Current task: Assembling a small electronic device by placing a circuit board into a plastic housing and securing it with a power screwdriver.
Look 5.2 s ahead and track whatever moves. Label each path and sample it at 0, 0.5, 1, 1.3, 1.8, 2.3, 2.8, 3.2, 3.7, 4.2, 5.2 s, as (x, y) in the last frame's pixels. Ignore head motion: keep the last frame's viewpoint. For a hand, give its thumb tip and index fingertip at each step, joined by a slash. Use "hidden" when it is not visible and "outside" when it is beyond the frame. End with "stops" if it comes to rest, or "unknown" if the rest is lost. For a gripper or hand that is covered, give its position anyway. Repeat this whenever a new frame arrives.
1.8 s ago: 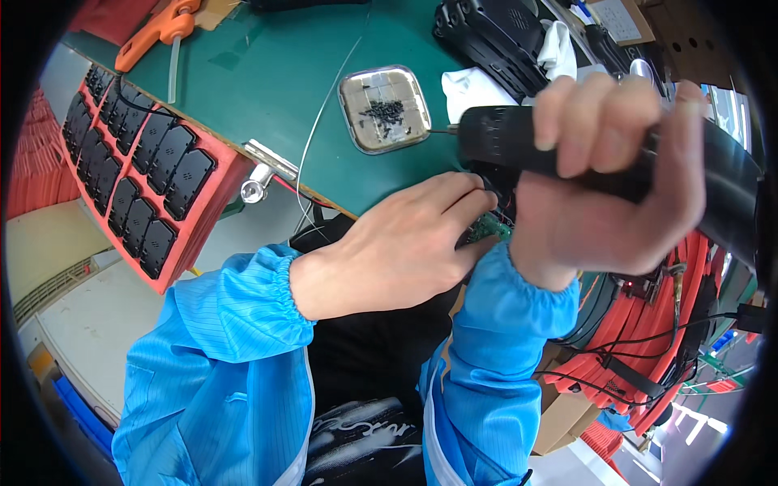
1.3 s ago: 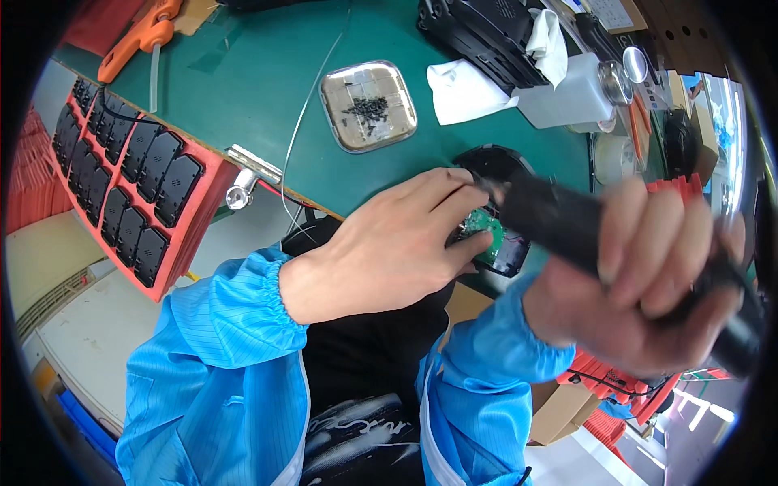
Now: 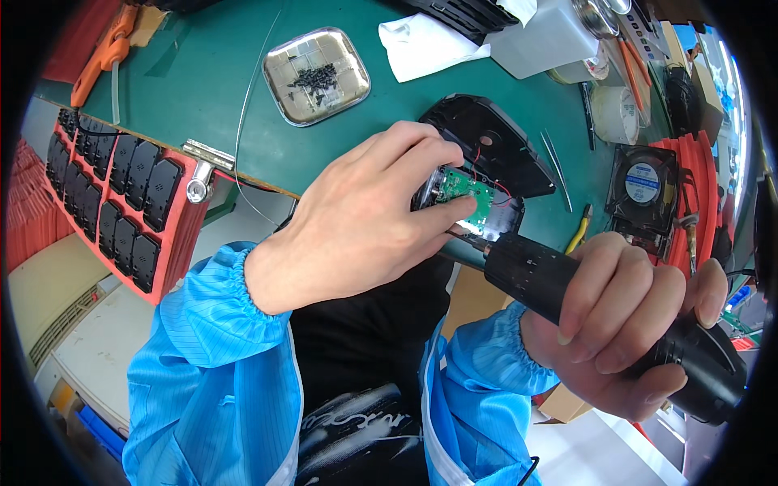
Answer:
black power screwdriver: (614, 313) (612, 313) (610, 318) (621, 307) (608, 305) (605, 296) (675, 243) outside outside outside (633, 282)
black housing with green circuit board: (469, 204) (468, 202) (470, 204) (468, 203) (469, 203) (466, 205) (472, 207) (467, 202) (461, 196) (455, 191) (461, 191)
left hand: (422, 234)/(465, 205) (421, 234)/(465, 202) (421, 238)/(463, 204) (422, 239)/(463, 204) (421, 233)/(464, 200) (432, 226)/(464, 197) (429, 235)/(467, 205) (422, 235)/(430, 203) (413, 243)/(423, 207) (423, 232)/(439, 205) (421, 209)/(430, 190)
right hand: (661, 411)/(705, 309) (656, 412)/(703, 303) (635, 429)/(696, 326) (657, 382)/(696, 283) (634, 382)/(694, 257) (655, 328)/(686, 220) unknown

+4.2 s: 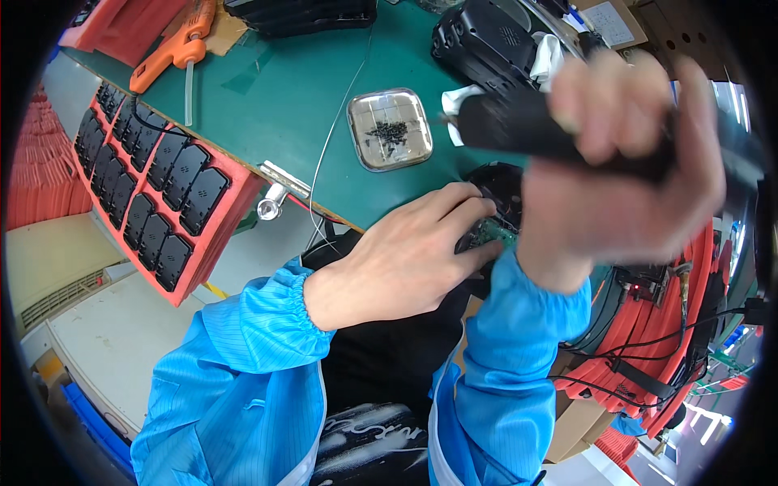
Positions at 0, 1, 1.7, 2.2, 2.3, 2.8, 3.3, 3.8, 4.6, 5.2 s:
black power screwdriver: (608, 134) (620, 311) (627, 267) (619, 265) (616, 257) (614, 252) (642, 230) (558, 123) (628, 315) (617, 314)
left hand: (456, 272)/(473, 250) (460, 252)/(472, 238) (465, 286)/(484, 247) (466, 277)/(481, 249) (465, 277)/(478, 248) (465, 277)/(480, 249) (467, 282)/(499, 244) (468, 268)/(491, 230) (467, 252)/(472, 229) (456, 252)/(470, 236)
right hand: (698, 115)/(647, 65) (675, 372)/(694, 294) (654, 294)/(677, 211) (652, 284)/(672, 198) (649, 273)/(667, 191) (650, 240)/(663, 157) (731, 273)/(733, 226) (614, 89)/(591, 57) (668, 395)/(707, 317) (662, 391)/(698, 313)

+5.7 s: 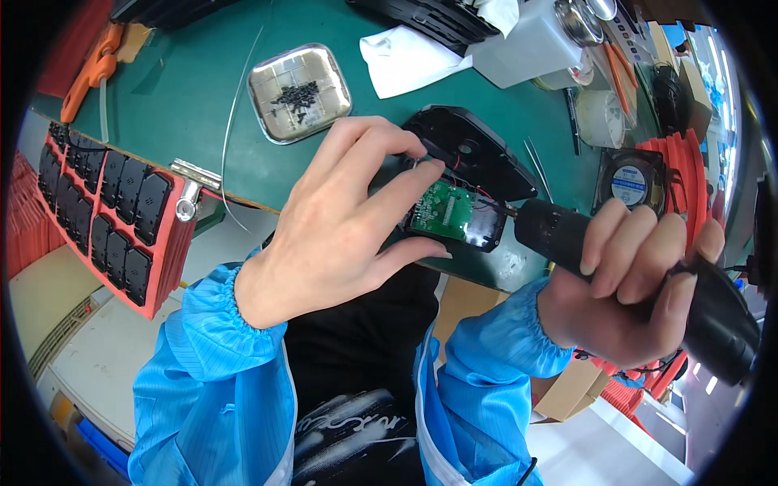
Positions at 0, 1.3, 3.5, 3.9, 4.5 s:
black power screwdriver: (635, 267) (626, 244) (620, 294) (608, 292) (617, 312)
left hand: (414, 249)/(435, 173) (415, 246)/(434, 174) (404, 213)/(416, 192) unknown
right hand: (689, 307)/(706, 227) (664, 242)/(682, 150) (696, 406)/(740, 292) (700, 377)/(731, 253) (655, 373)/(699, 268)

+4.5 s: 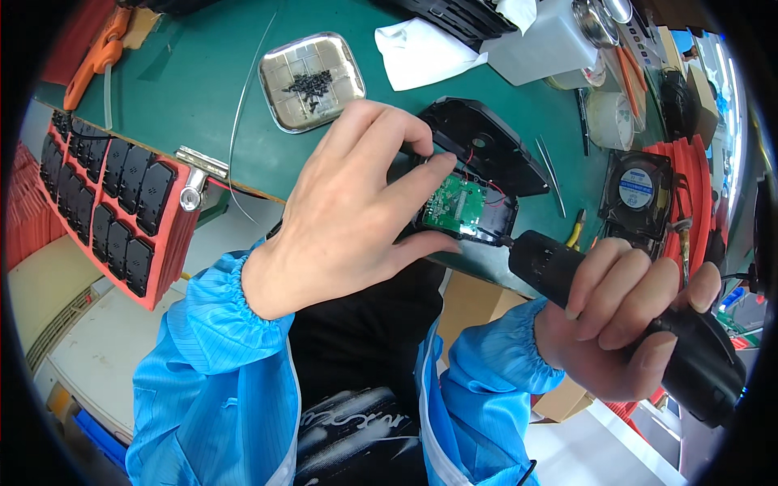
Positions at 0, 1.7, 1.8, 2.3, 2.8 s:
black power screwdriver: (630, 311) (666, 141) (663, 135) (657, 96) (657, 96)
black plastic housing cover: (485, 143) (485, 143) (485, 143) (480, 148) (465, 187)
left hand: (421, 237)/(449, 171) (419, 232)/(441, 165) (419, 231)/(440, 165) (418, 235)/(450, 188) (398, 217)/(412, 170)
right hand: (663, 374)/(708, 270) (687, 108)/(685, 105) (688, 111)/(686, 109) (517, 192)/(517, 180) (493, 241)/(507, 225)

